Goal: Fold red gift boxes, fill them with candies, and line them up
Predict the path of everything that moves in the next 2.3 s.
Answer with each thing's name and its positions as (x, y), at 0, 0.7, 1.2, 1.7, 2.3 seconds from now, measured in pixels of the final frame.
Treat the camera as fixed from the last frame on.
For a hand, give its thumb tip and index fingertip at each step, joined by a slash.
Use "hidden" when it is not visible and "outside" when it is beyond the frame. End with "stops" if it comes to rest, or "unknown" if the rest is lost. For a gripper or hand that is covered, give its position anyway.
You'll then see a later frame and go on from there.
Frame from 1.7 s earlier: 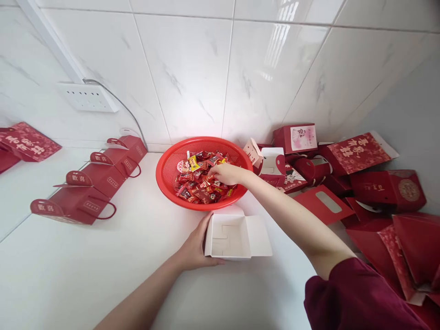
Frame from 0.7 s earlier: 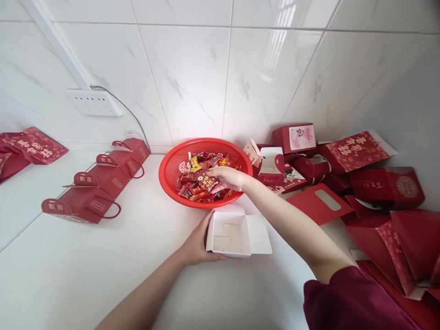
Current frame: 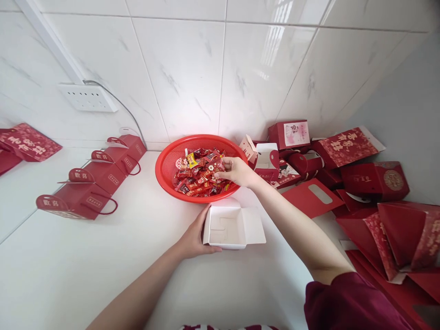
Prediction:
red candy with gold lettering: hidden hidden hidden (215, 177) (218, 241)
left hand: (221, 253)/(211, 203) (220, 254)/(211, 204) (220, 254)/(210, 204) (220, 255)/(211, 204) (215, 265)/(204, 206)
right hand: (214, 176)/(213, 169) (202, 173)/(196, 173) (205, 197)/(191, 191) (211, 183)/(207, 182) (231, 255)/(233, 251)

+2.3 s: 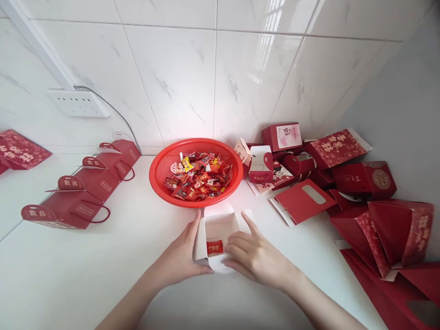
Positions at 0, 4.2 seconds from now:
left hand: (212, 271)/(200, 211) (197, 173)/(199, 173)
right hand: (228, 261)/(230, 256) (247, 280)/(238, 276)

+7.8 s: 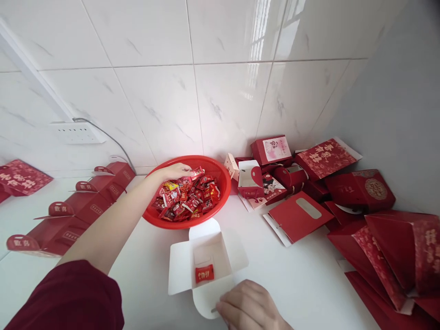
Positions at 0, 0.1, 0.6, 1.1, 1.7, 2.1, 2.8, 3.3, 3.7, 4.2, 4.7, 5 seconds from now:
red gift box with white interior: (210, 262) (210, 264) (209, 272) (209, 272) (208, 269) (208, 268) (208, 273) (208, 272) (211, 271) (213, 273) stops
dark red candy with white emblem: (195, 173) (195, 173) (203, 204) (203, 245) (205, 259) (206, 262) (208, 266) stops
left hand: (198, 176)/(192, 177) (197, 178)/(191, 177) (202, 210)/(201, 196) (206, 254)/(199, 237) (214, 297)/(209, 236) (213, 296)/(212, 237) (162, 296)/(185, 233) (172, 276)/(199, 248) (178, 273)/(198, 254) (180, 275)/(199, 254) stops
right hand: (229, 312)/(219, 308) (230, 309)/(219, 305) (242, 279)/(233, 268) (212, 244)/(202, 232) (218, 261)/(215, 263) (209, 272)/(209, 274) (195, 184)/(197, 178) (198, 176)/(198, 175) (209, 198)/(208, 199) (203, 189)/(204, 185) (204, 203)/(203, 190) (197, 199)/(197, 192)

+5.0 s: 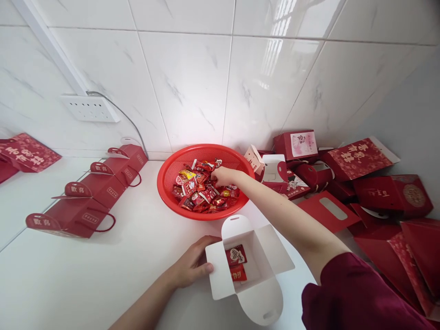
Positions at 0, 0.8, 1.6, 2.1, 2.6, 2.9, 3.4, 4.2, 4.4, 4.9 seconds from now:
red gift box with white interior: (247, 263) (248, 265) (247, 264) (246, 266) (237, 260) (241, 261) (242, 264) (241, 265) (240, 263) (247, 263)
small red wrapped candy: hidden hidden hidden hidden hidden hidden hidden hidden (200, 182) (239, 216)
left hand: (215, 266)/(225, 242) (216, 268)/(225, 244) (216, 268)/(225, 246) (203, 241)/(221, 238) (203, 238)/(218, 238) (206, 240)/(218, 240) (210, 241)/(220, 242) (211, 243)/(220, 243) (211, 243)/(219, 243) (213, 236)/(222, 239)
right hand: (215, 189)/(214, 181) (215, 184)/(215, 179) (215, 177)/(216, 174) (190, 180)/(189, 183) (175, 187)/(173, 182) (204, 188)/(199, 186) (197, 181)/(194, 182) (189, 190)/(193, 184) (184, 178)/(194, 186) (250, 216)/(245, 214)

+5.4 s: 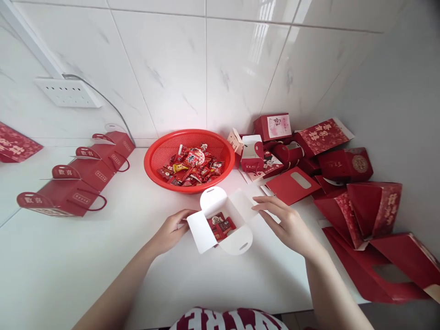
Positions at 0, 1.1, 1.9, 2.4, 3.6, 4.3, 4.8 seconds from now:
red gift box with white interior: (221, 223) (221, 227) (215, 225) (215, 228) (219, 232) (164, 232) (110, 237)
left hand: (194, 219)/(201, 213) (220, 252)/(210, 211) (205, 243)/(196, 209) (206, 241)/(212, 217) (212, 229)/(220, 207) (169, 244)/(173, 216) (108, 250)/(121, 222)
right hand: (263, 214)/(252, 211) (236, 254)/(227, 228) (222, 233)/(222, 199) (224, 232)/(217, 227) (229, 230)/(217, 222) (233, 230)/(224, 228) (231, 233)/(222, 230)

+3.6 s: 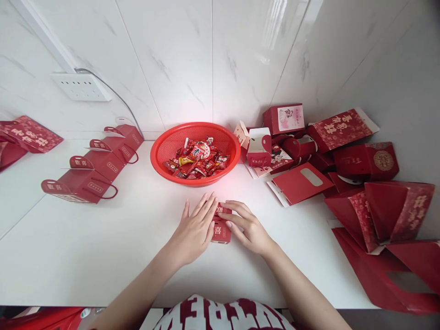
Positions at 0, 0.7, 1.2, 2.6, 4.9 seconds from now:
red gift box with white interior: (219, 225) (166, 222) (118, 224) (44, 229) hidden
left hand: (213, 222)/(221, 200) (171, 234)/(175, 207) (116, 235)/(128, 210) (49, 222)/(52, 212) (212, 220)/(226, 209)
right hand: (229, 224)/(217, 215) (233, 224)/(224, 221) (232, 226)/(223, 224) (230, 227)/(222, 225) outside

